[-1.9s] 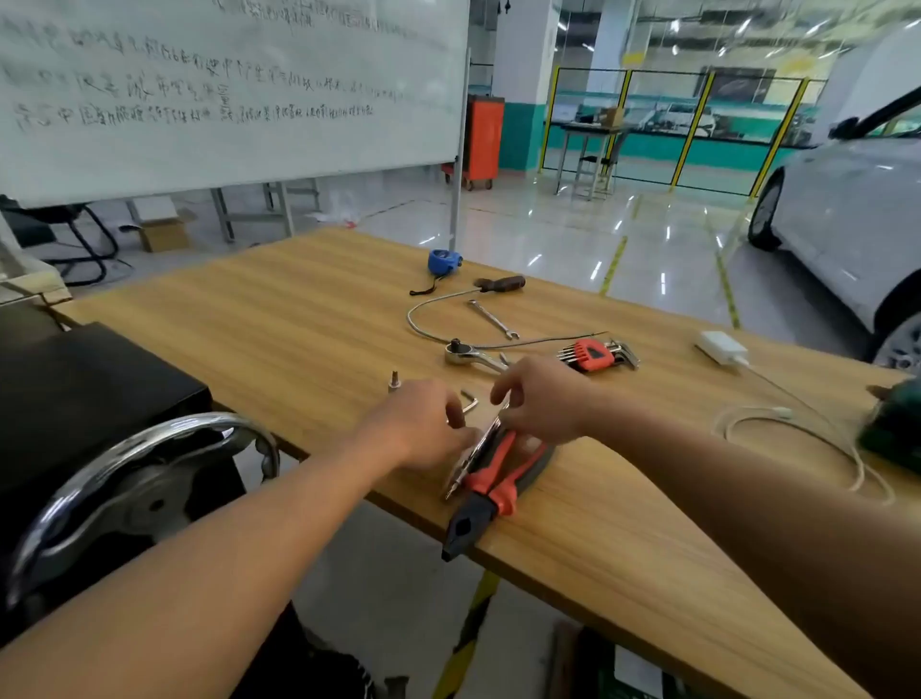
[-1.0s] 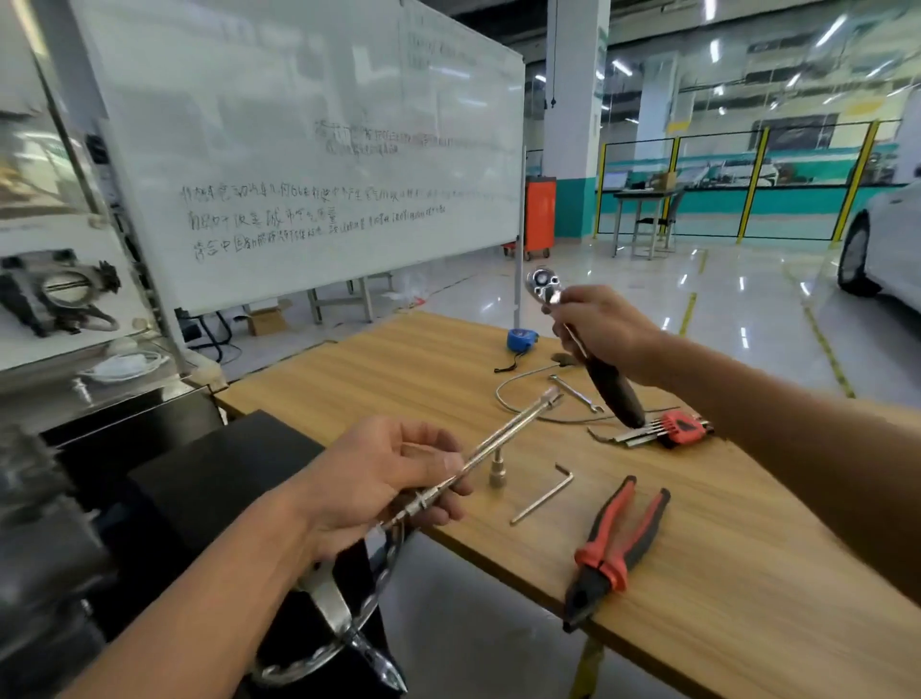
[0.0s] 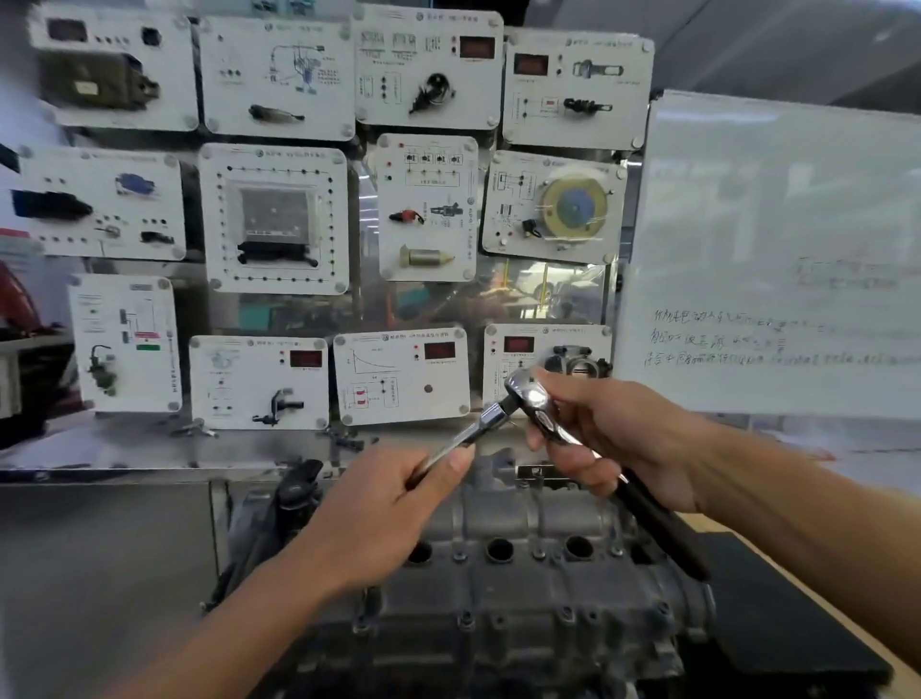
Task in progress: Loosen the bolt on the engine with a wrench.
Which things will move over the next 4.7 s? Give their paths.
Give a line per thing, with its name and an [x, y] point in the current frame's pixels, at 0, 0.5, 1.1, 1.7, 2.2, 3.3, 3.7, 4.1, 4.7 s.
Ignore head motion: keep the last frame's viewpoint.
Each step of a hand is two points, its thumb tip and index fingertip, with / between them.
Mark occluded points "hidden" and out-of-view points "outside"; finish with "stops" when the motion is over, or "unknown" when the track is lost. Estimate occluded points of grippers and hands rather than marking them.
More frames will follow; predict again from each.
ratchet wrench with black handle: [604, 470] [572, 404] [484, 380] [536, 373] [541, 376] [522, 370] [504, 368] [527, 377] [643, 387]
chrome socket extension bar with bit: [439, 458] [430, 451] [371, 416] [465, 467] [464, 469] [462, 472] [462, 466] [495, 480] [548, 471]
left hand: [465, 455]/[418, 511] [462, 395]/[449, 468] [403, 310]/[417, 362] [479, 358]/[468, 400] [474, 357]/[463, 402] [473, 360]/[468, 405] [476, 360]/[463, 402] [538, 383]/[514, 421] [562, 363]/[548, 401]
right hand: [523, 372]/[533, 450] [482, 338]/[494, 413] [432, 388]/[422, 393] [532, 388]/[496, 399] [535, 386]/[512, 402] [523, 371]/[527, 374] [512, 375]/[526, 372] [544, 364]/[535, 365] [617, 397]/[703, 415]

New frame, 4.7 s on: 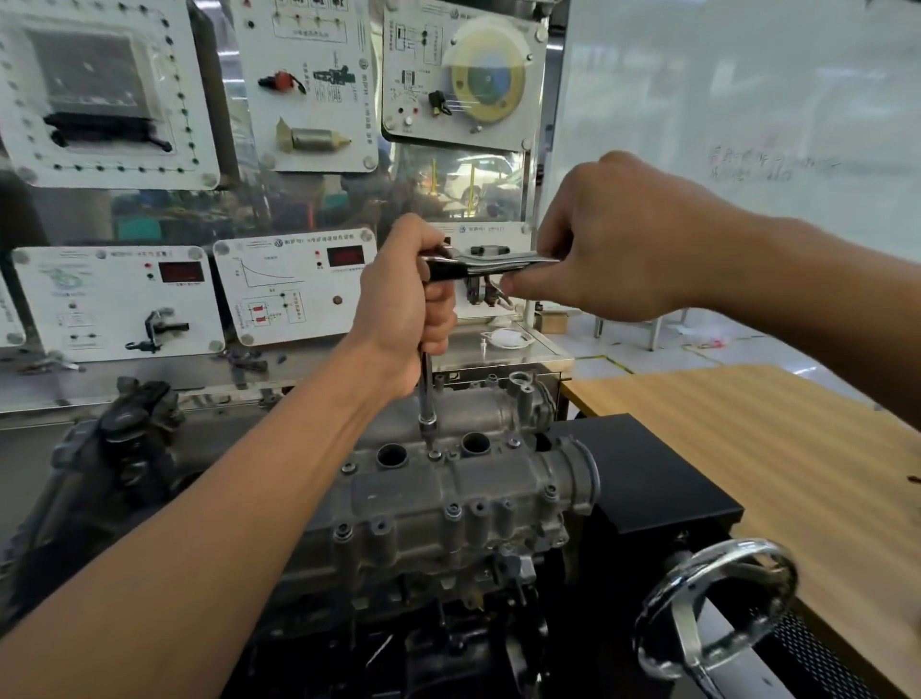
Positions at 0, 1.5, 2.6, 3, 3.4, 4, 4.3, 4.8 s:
ratchet wrench with black handle: [530, 262] [519, 252] [632, 265] [648, 270] [625, 277] [592, 242] [596, 265] [621, 282]
chrome socket extension bar with bit: [426, 368] [442, 374] [535, 358] [555, 359] [559, 364] [536, 356] [534, 353] [568, 365]
left hand: [441, 241]/[420, 286] [498, 248]/[485, 306] [537, 238]/[527, 282] [549, 239]/[537, 280] [552, 241]/[552, 276] [539, 232]/[531, 291] [529, 240]/[526, 292] [579, 246]/[575, 277]
right hand: [499, 275]/[591, 289] [539, 249]/[502, 225] [612, 280]/[680, 293] [617, 283]/[682, 290] [606, 296]/[635, 307] [617, 237]/[594, 247] [622, 263]/[638, 270] [590, 343]/[646, 319]

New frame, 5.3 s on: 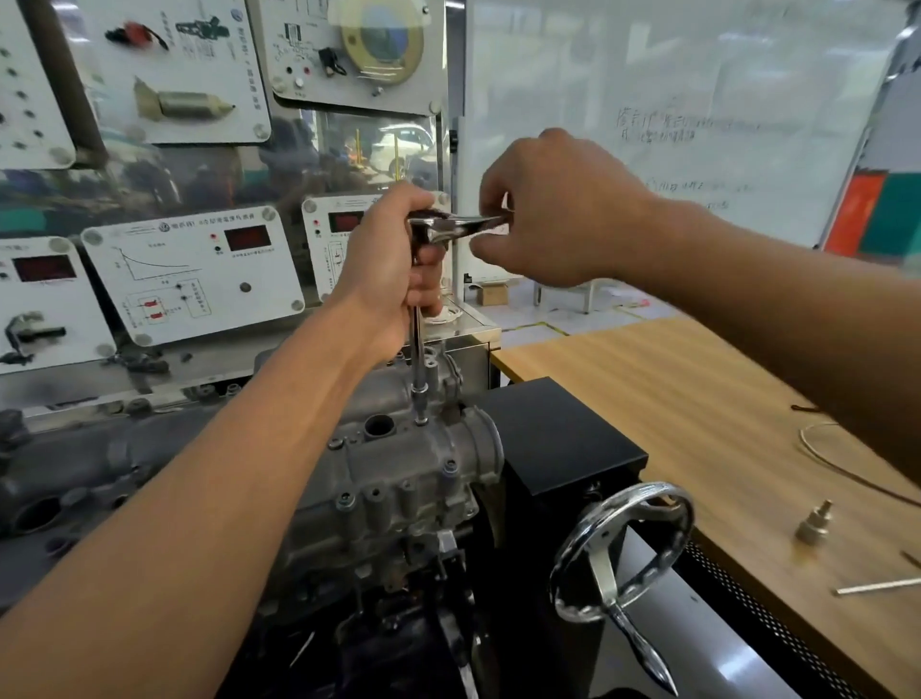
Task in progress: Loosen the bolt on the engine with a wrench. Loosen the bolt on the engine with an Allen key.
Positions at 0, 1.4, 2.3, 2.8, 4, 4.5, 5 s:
ratchet wrench with black handle: [497, 221] outside hidden hidden hidden hidden hidden
chrome socket extension bar with bit: [416, 334] [909, 614] outside stops
silver L-shaped Allen key: [884, 585] [889, 583] [538, 395] [394, 434] [414, 491] hidden hidden
left hand: [434, 201]/[429, 243] [878, 576]/[868, 575] [535, 401]/[511, 443] [361, 413]/[377, 425] [415, 523]/[374, 580] [596, 639]/[586, 585] [623, 434]/[604, 426]
right hand: [473, 234]/[484, 228] outside [568, 364]/[564, 316] [439, 443]/[459, 476] [435, 454]/[444, 470] unknown

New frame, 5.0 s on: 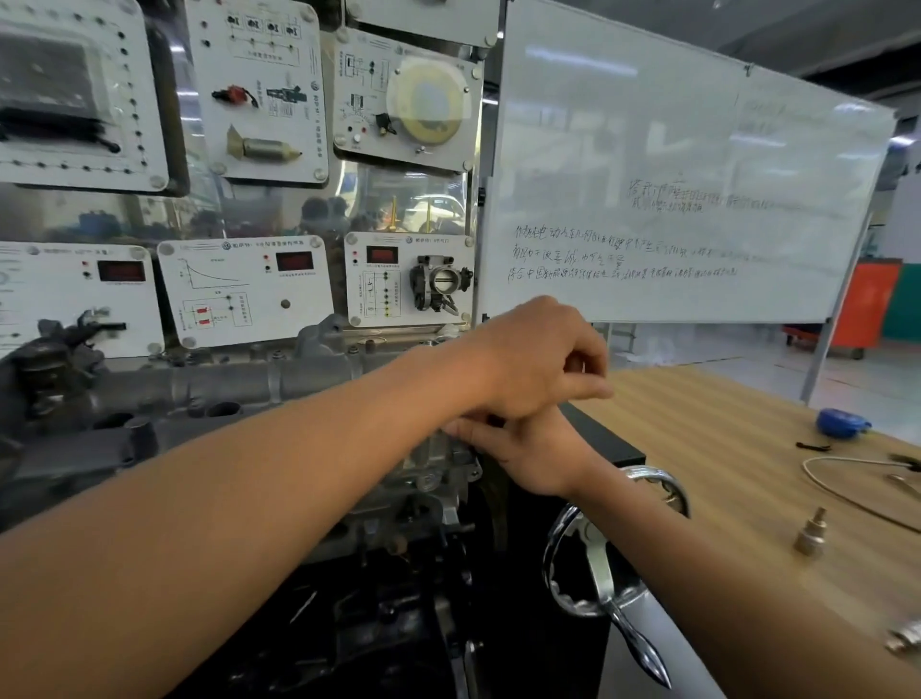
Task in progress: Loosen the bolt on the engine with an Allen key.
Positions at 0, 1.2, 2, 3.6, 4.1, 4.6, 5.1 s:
silver L-shaped Allen key: hidden [322, 380] [308, 409] [429, 525] [466, 465] [496, 403] [355, 381]
left hand: [610, 383]/[595, 382] [289, 348]/[273, 382] [272, 399]/[247, 431] [436, 564]/[462, 537] [495, 468]/[507, 466] [501, 401]/[529, 412] [357, 355]/[353, 367]
right hand: [460, 418]/[466, 418] [355, 397]/[382, 438] [354, 417]/[382, 447] unknown

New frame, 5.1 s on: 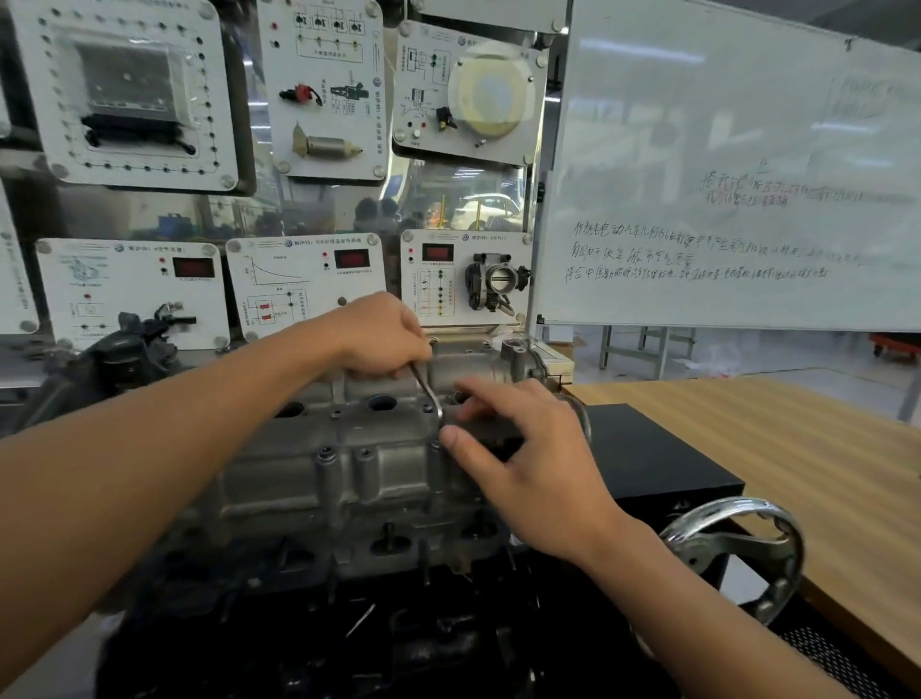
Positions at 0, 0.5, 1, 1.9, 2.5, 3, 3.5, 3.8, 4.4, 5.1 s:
silver L-shaped Allen key: [424, 385] [360, 413] [481, 496] [510, 471] [366, 433] [363, 459] [384, 453] [389, 439] [332, 392] [242, 400]
left hand: [424, 357]/[419, 370] [323, 412]/[312, 437] [459, 467]/[440, 498] [452, 426]/[475, 413] [328, 419]/[357, 403] [337, 434]/[367, 414] [334, 429]/[357, 429] [333, 422]/[339, 438] [345, 425]/[321, 451] [187, 418]/[205, 406]
right hand: [443, 430]/[445, 384] [423, 415]/[406, 396] [446, 420]/[447, 395] [533, 430]/[475, 435] [372, 449]/[392, 502] [352, 497]/[393, 534] [386, 462]/[442, 505] [411, 454]/[450, 484] [343, 362]/[333, 362] [255, 409]/[293, 426]

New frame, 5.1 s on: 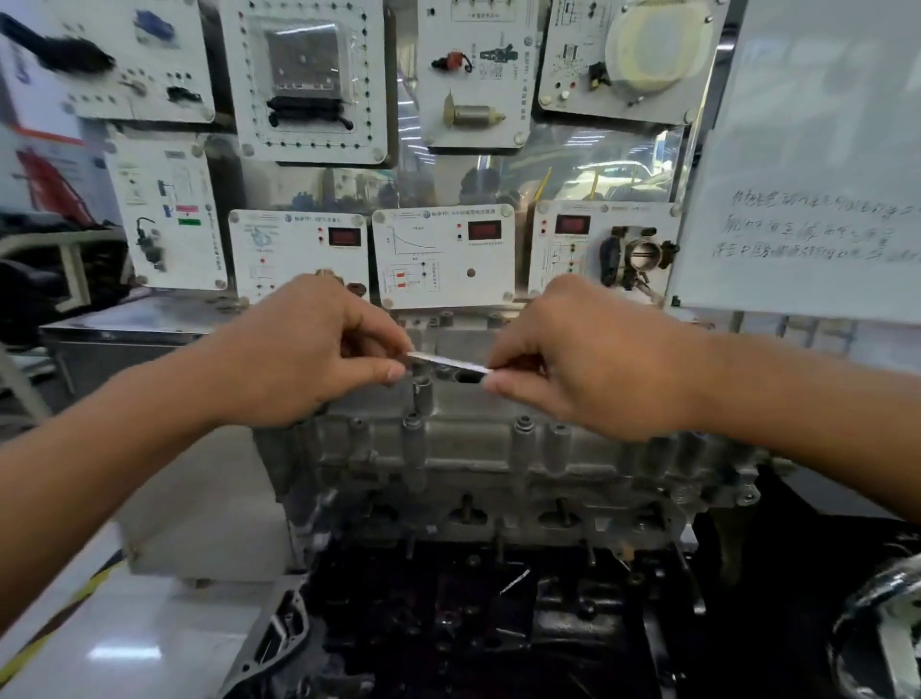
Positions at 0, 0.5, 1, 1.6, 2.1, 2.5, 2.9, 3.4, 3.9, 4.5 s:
silver L-shaped Allen key: [459, 365] [464, 421] [445, 426] [430, 426] [459, 427] [467, 420] [469, 417] [474, 417] [475, 417] [450, 394]
left hand: [409, 376]/[426, 367] [427, 401]/[446, 385] [416, 404]/[431, 390] [413, 407]/[435, 386] [417, 406]/[435, 380] [414, 401]/[433, 377] [424, 405]/[437, 384] [443, 400]/[438, 394] [443, 398]/[441, 388] [449, 396]/[446, 384]
right hand: [477, 374]/[503, 394] [464, 435]/[502, 472] [440, 438]/[482, 488] [426, 444]/[458, 512] [471, 440]/[511, 497] [467, 428]/[515, 462] [466, 434]/[504, 455] [478, 432]/[503, 440] [485, 433]/[507, 443] [447, 402]/[482, 420]

